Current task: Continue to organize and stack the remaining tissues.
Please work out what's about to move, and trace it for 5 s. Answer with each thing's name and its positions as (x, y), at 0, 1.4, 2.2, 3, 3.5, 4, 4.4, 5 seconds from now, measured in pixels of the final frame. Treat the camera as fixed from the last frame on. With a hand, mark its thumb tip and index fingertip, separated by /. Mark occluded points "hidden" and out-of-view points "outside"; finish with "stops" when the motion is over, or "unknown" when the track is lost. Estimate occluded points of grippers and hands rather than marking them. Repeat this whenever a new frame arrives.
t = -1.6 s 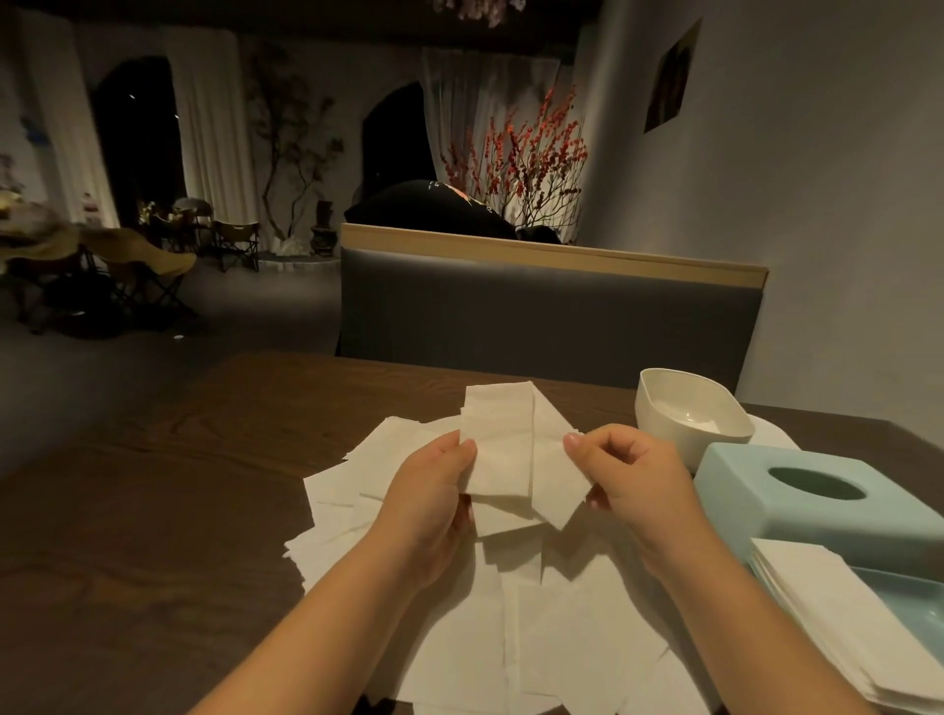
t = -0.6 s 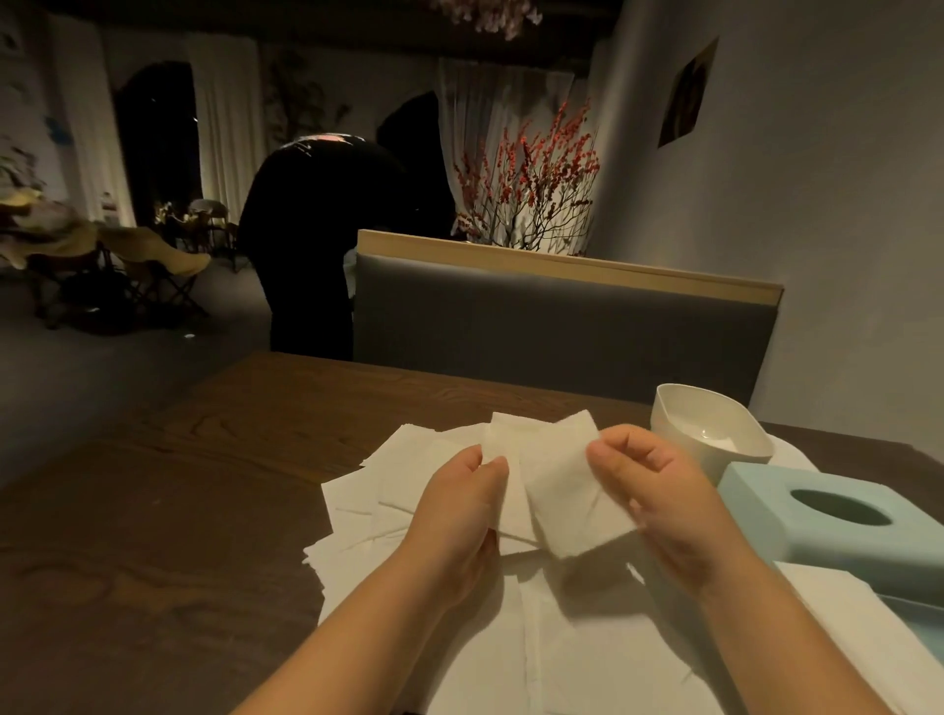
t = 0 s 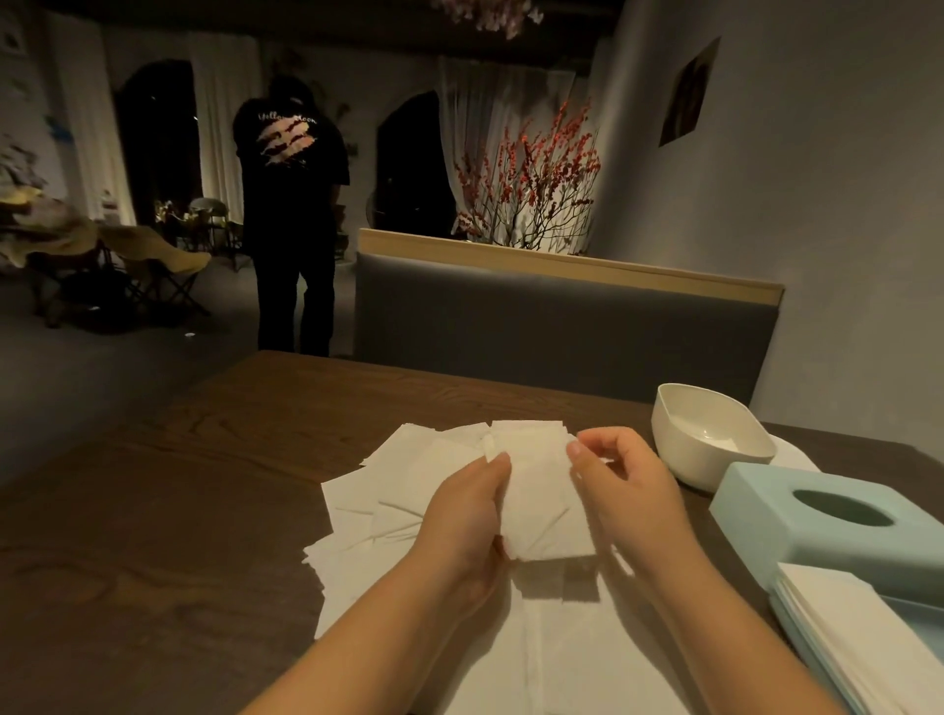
stack of white tissues: (537, 491) (399, 421) (396, 420) (419, 428) (474, 452) (456, 447) (509, 480) (548, 555)
handful of white tissues: hidden hidden (481, 566) (628, 441) (615, 461) (633, 457) (623, 462) (584, 468)
left hand: (505, 449)/(536, 456) (386, 416)/(386, 413) (384, 416)/(387, 415) (407, 427)/(407, 427) (456, 442)/(467, 436) (436, 434)/(444, 431) (502, 471)/(520, 463) (553, 547)/(563, 525)
right hand: (567, 443)/(570, 443) (561, 547)/(502, 479) (465, 545)/(450, 534) (627, 431)/(629, 440) (615, 470)/(613, 471) (631, 442)/(644, 429) (638, 421)/(623, 392) (569, 452)/(567, 446)

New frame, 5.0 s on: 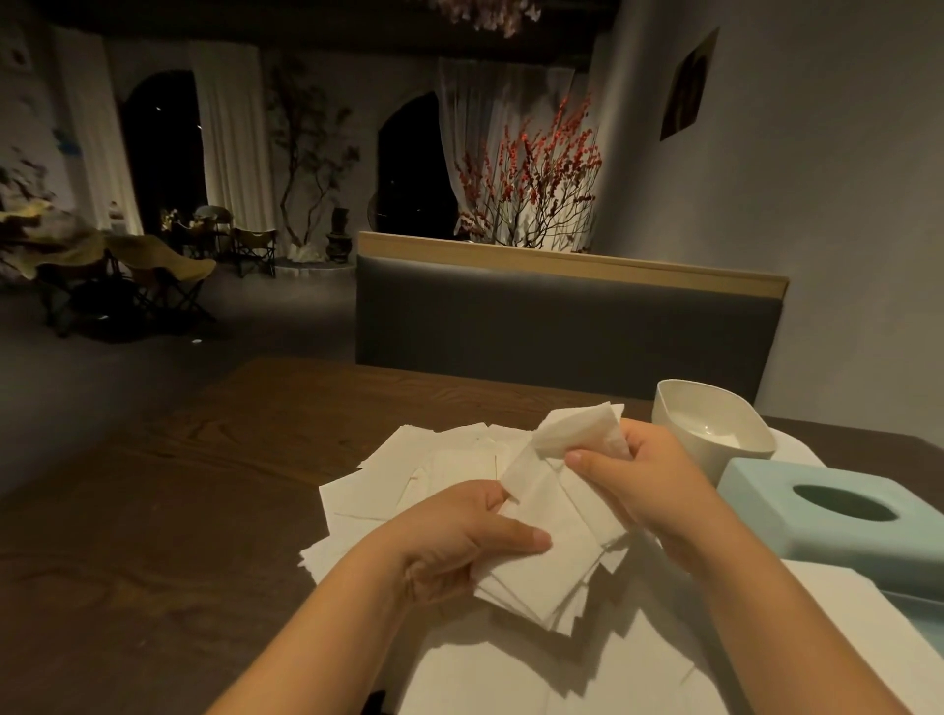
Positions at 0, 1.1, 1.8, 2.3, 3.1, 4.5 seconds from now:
stack of white tissues: (543, 553) (555, 523) (489, 465) (552, 491) (546, 484) (545, 489)
handful of white tissues: (578, 464) (573, 479) (583, 493) (580, 460) (577, 475) (572, 483)
left hand: (547, 544)/(558, 523) (525, 474)/(551, 483) (472, 435)/(497, 441) (516, 452)/(537, 463) (506, 484)/(527, 472) (499, 442)/(529, 459)
right hand: (563, 448)/(560, 443) (559, 474)/(551, 465) (578, 470)/(565, 450) (572, 438)/(578, 422) (586, 443)/(584, 430) (572, 450)/(582, 444)

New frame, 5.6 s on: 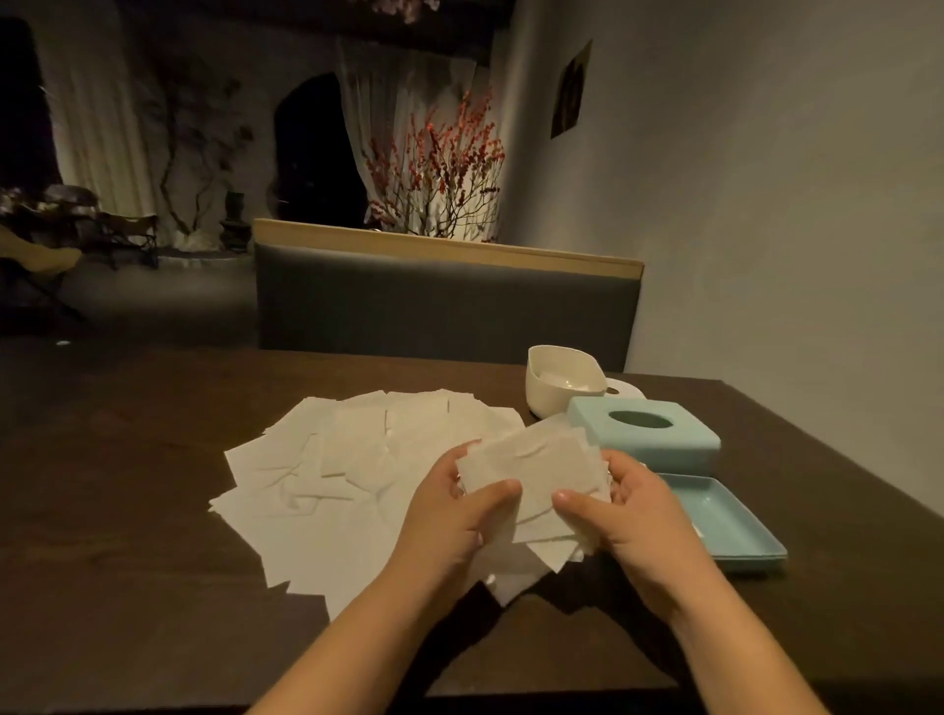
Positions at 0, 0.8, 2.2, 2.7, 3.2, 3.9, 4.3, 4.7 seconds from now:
stack of white tissues: (537, 484) (579, 568) (485, 503) (513, 512) (598, 555) (619, 586) (596, 562) (531, 528)
left hand: (518, 474)/(500, 439) (547, 568)/(546, 486) (473, 440)/(499, 461) (480, 479)/(471, 429) (568, 547)/(564, 487) (593, 597)/(599, 471) (562, 580)/(561, 462) (494, 420)/(547, 484)
right hand: (548, 489)/(559, 455) (591, 581)/(594, 554) (473, 498)/(485, 514) (540, 529)/(512, 511) (614, 576)/(624, 532) (619, 582)/(631, 515) (617, 595)/(627, 518) (557, 499)/(554, 435)

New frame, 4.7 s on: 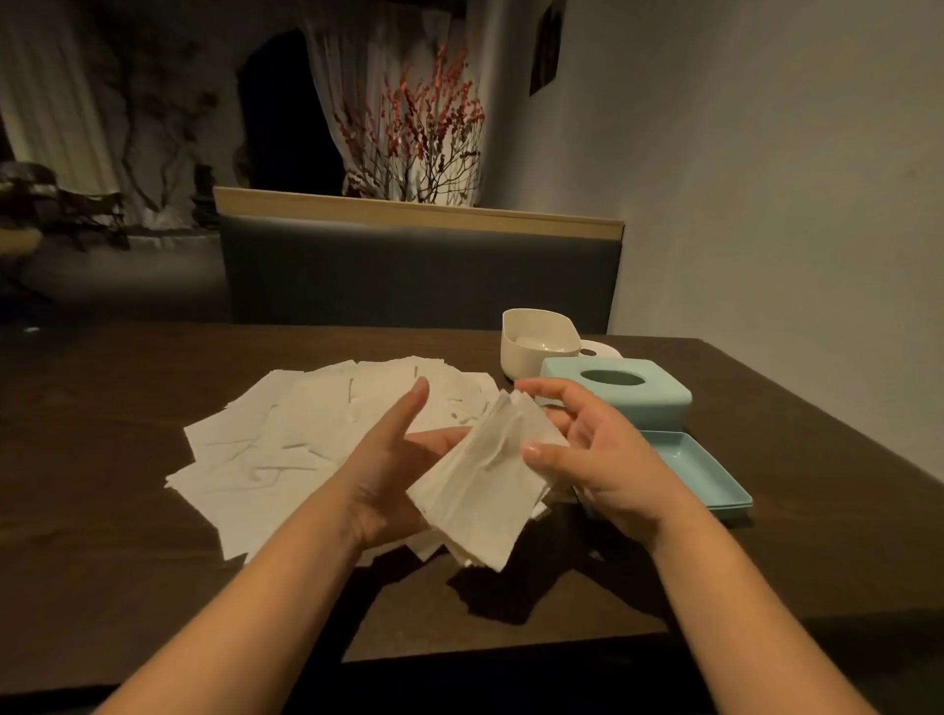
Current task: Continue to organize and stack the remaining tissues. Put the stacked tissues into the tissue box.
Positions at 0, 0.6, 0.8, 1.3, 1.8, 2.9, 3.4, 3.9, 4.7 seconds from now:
stack of white tissues: (490, 479) (424, 415) (416, 419) (416, 422) (415, 424) (493, 443) (588, 515) (601, 537) (633, 453)
left hand: (447, 371)/(509, 436) (397, 362)/(438, 361) (374, 362)/(425, 361) (383, 369)/(422, 362) (398, 361)/(429, 366) (492, 435)/(480, 414) (580, 521)/(559, 439) (573, 558)/(578, 436) (599, 412)/(586, 368)
right hand: (515, 449)/(513, 386) (414, 469)/(423, 436) (428, 450)/(428, 445) (416, 452)/(420, 450) (471, 402)/(467, 406) (489, 446)/(505, 401) (595, 537)/(599, 498) (591, 554)/(606, 486) (621, 432)/(616, 424)

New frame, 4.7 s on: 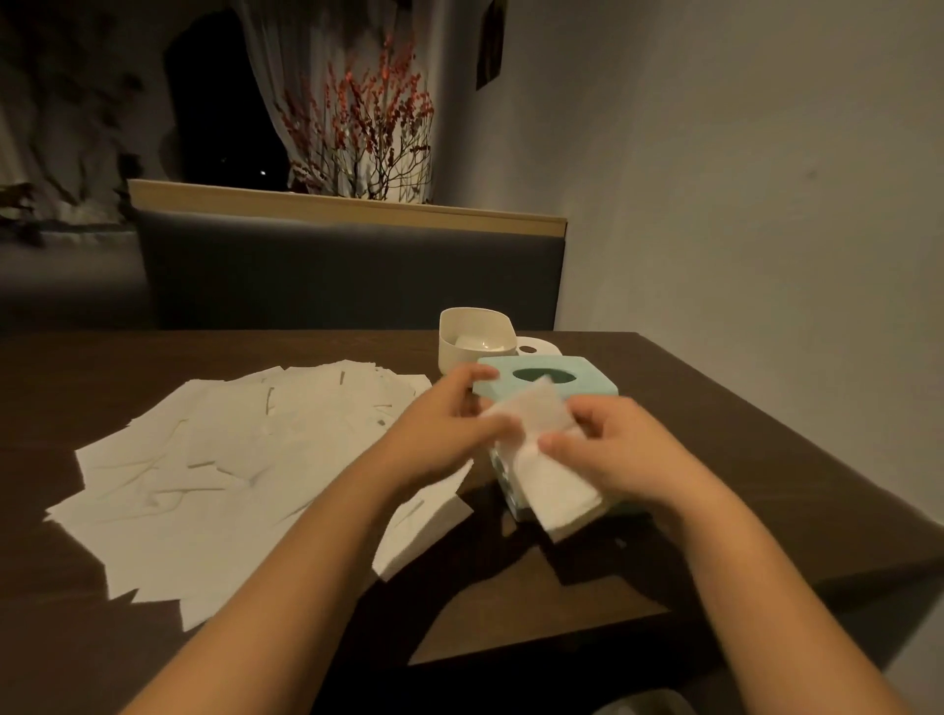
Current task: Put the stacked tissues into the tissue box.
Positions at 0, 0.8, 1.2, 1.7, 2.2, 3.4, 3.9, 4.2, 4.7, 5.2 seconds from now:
stack of white tissues: (546, 457) (539, 445) stops
bunch of white tissues: hidden hidden hidden hidden (341, 441) (342, 399) (323, 422) (327, 429) (326, 424) (333, 410)
left hand: (516, 416)/(506, 373) (502, 405)/(518, 405) (468, 363)/(490, 372) (332, 373)/(334, 365) (257, 381)/(269, 376) (242, 363)/(291, 404) (264, 396)/(287, 373) (278, 415)/(305, 408) (289, 417)/(319, 418) (280, 408)/(306, 405)
right hand: (537, 435)/(533, 428) (537, 398)/(527, 415) (565, 367)/(551, 377) (364, 364)/(350, 363) (350, 402)/(373, 385) (326, 416)/(340, 383) (322, 431)/(320, 404) (318, 416)/(322, 403) (315, 403)/(314, 392) (323, 390)/(333, 371)

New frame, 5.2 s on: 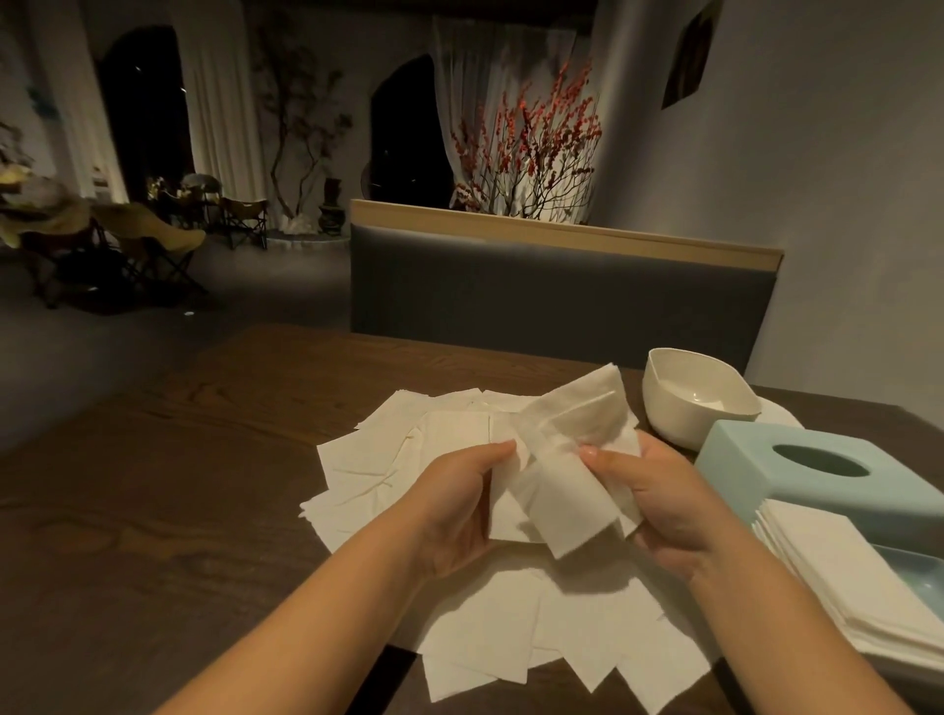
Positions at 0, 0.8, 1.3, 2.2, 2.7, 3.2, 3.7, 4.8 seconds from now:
bunch of white tissues: (568, 464) (550, 450) (531, 446) (543, 438) (569, 448) (568, 499) (570, 463) (483, 415)
left hand: (513, 451)/(538, 452) (516, 405)/(541, 401) (503, 408)/(529, 402) (501, 403)/(520, 405) (484, 404)/(504, 413) (536, 432)/(545, 451) (528, 458)/(553, 461) (481, 419)/(482, 411)
right hand: (570, 444)/(572, 418) (573, 420)/(575, 412) (551, 452)/(567, 465) (554, 447)/(566, 417) (606, 433)/(599, 396) (576, 483)/(579, 454) (592, 427)/(596, 423) (595, 421)/(590, 425)

